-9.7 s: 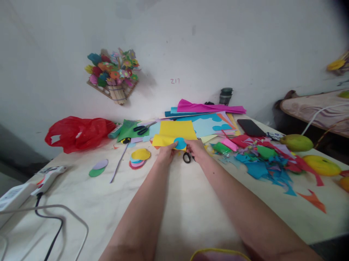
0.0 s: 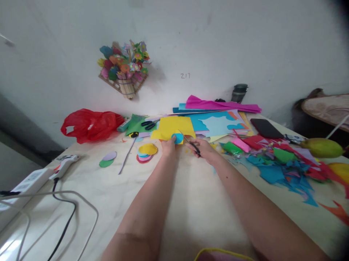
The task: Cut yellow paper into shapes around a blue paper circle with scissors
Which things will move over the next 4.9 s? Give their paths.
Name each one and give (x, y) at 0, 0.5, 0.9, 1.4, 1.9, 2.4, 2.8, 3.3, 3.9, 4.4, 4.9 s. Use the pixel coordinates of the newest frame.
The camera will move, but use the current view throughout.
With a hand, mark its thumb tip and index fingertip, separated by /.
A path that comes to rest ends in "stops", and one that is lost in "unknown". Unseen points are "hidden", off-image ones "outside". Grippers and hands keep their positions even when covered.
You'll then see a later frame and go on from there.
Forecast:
yellow paper sheet: (174, 128) (175, 128) (176, 127) (176, 127) (177, 127) (178, 127) (179, 128) stops

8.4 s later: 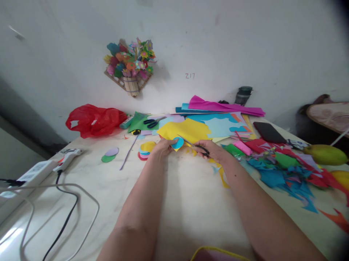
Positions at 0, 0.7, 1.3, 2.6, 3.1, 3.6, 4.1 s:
blue paper circle: (178, 143) (178, 143) (179, 143) (177, 145) (175, 143) (175, 143) (179, 150)
right hand: (191, 147)/(193, 149) (190, 148)/(192, 150) (189, 148)/(191, 149) (190, 147)/(194, 151) (195, 151)/(199, 155) (200, 147)/(204, 149) (199, 153)/(202, 150)

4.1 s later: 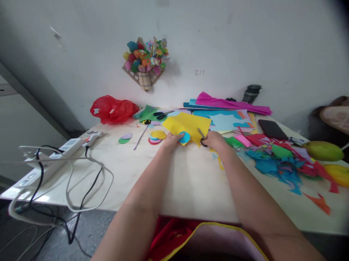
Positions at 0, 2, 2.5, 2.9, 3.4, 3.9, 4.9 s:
blue paper circle: (184, 138) (185, 134) (182, 133) (177, 132) (176, 132) (175, 133) (179, 132)
black-handled scissors with silver blades: (203, 138) (214, 144) (214, 144) (205, 141) (207, 138) (196, 133) (199, 131)
left hand: (187, 133)/(181, 125) (188, 130)/(185, 131) (186, 127)/(182, 131) (180, 126)/(176, 128) (178, 127)/(175, 128) (177, 130)/(174, 130) (185, 128)/(180, 128)
right hand: (202, 143)/(205, 141) (186, 130)/(191, 135) (186, 130)/(191, 138) (209, 143)/(208, 141) (210, 142)/(208, 140) (197, 137)/(196, 134) (192, 133)/(196, 135)

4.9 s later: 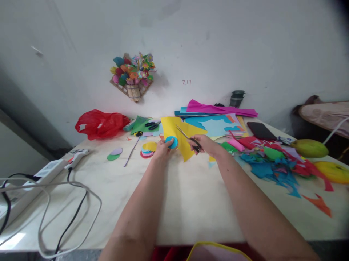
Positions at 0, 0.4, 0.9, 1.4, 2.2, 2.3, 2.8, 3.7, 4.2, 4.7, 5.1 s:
black-handled scissors with silver blades: (191, 141) (194, 146) (193, 147) (192, 148) (189, 147) (189, 147) (186, 146) stops
right hand: (185, 143)/(189, 144) (190, 148)/(195, 152) (187, 147)/(191, 153) (184, 149)/(192, 154) (182, 148)/(188, 152) (182, 148)/(189, 153) (179, 147)/(186, 151) stops

